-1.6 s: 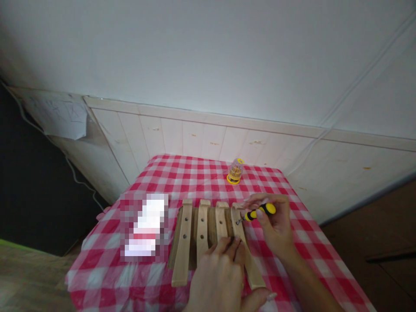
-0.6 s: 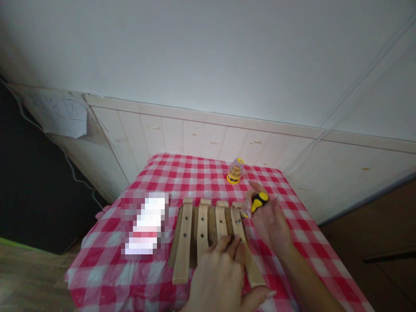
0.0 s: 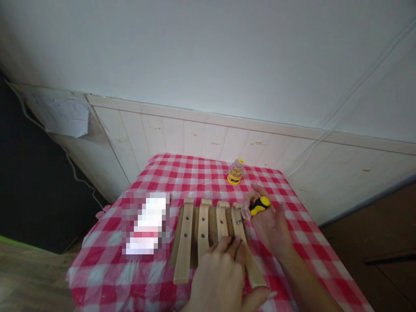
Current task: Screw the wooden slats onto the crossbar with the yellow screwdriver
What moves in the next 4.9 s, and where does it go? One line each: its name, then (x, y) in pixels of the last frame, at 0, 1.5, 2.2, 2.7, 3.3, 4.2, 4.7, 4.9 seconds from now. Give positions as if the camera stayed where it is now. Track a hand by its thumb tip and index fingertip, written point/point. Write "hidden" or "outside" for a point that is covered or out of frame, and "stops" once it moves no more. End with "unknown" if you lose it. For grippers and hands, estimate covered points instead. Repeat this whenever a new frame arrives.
left hand: (274, 294)/(248, 255) (277, 296)/(247, 255) (278, 297)/(245, 252) (277, 296)/(244, 251) (276, 298)/(242, 245) (278, 298)/(245, 250) (277, 297)/(245, 249) (280, 300)/(246, 253)
right hand: (275, 197)/(252, 193) (263, 206)/(259, 201) (263, 207)/(262, 203) (264, 210)/(254, 205) (264, 209)/(257, 204) (280, 204)/(261, 201) (263, 210)/(265, 206) (278, 199)/(255, 191)

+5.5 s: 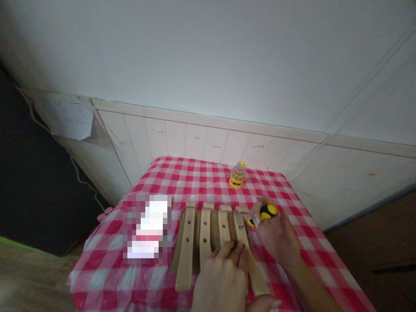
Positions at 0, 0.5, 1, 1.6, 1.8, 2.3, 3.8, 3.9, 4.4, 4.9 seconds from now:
right hand: (280, 208)/(259, 201) (264, 214)/(270, 214) (263, 214)/(265, 213) (268, 214)/(263, 211) (264, 212)/(269, 213) (267, 212)/(261, 208) (263, 213)/(266, 212) (272, 212)/(263, 204) (264, 213)/(264, 210) (270, 207)/(251, 201)

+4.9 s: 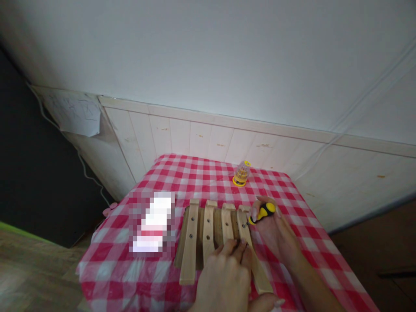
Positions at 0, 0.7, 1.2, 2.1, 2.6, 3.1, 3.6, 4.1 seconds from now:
right hand: (275, 207)/(255, 200) (268, 209)/(269, 208) (274, 212)/(255, 209) (274, 210)/(255, 204) (264, 215)/(268, 213) (277, 207)/(255, 201) (267, 214)/(262, 210) (278, 213)/(255, 204)

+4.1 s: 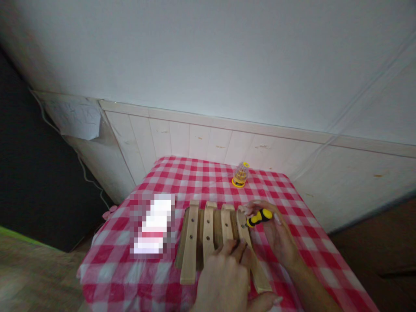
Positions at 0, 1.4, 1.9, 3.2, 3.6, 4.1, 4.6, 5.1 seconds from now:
right hand: (276, 212)/(254, 204) (260, 217)/(262, 208) (263, 215)/(253, 198) (256, 214)/(256, 208) (256, 214)/(256, 209) (257, 214)/(250, 204) (256, 212)/(255, 209) (256, 213)/(249, 201)

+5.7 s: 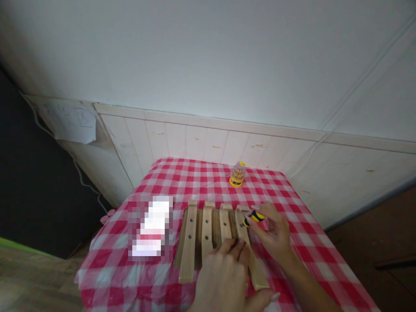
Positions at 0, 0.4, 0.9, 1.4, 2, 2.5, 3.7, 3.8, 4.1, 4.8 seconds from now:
right hand: (249, 215)/(250, 212) (255, 213)/(249, 203) (255, 213)/(259, 205) (261, 210)/(250, 201) (258, 211)/(256, 192) (256, 214)/(253, 208) (256, 212)/(250, 203) (254, 214)/(252, 205) (251, 212)/(252, 206) (257, 212)/(246, 196)

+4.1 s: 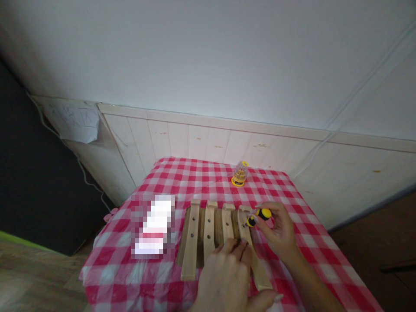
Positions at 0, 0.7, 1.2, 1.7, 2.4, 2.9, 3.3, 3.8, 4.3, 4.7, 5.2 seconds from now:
yellow and black screwdriver: (258, 218) (256, 214) (256, 214) (260, 217) (255, 213) (254, 213) (255, 212) (256, 212) (258, 213) (271, 212) (269, 203)
left hand: (280, 300)/(253, 258) (281, 299)/(255, 256) (283, 300)/(254, 258) (280, 300)/(255, 259) (280, 301)/(254, 260) (282, 300)/(254, 256) (281, 300)/(254, 258) (283, 299)/(255, 258) (282, 301)/(253, 257) (283, 299)/(253, 254) (276, 294)/(252, 249)
right hand: (253, 212)/(255, 206) (260, 212)/(248, 196) (254, 212)/(253, 203) (256, 208)/(260, 206) (262, 211)/(256, 202) (257, 209)/(256, 202) (258, 208)/(260, 201) (257, 206)/(253, 199) (258, 206)/(255, 198) (279, 209)/(274, 200) (262, 201)/(262, 204)

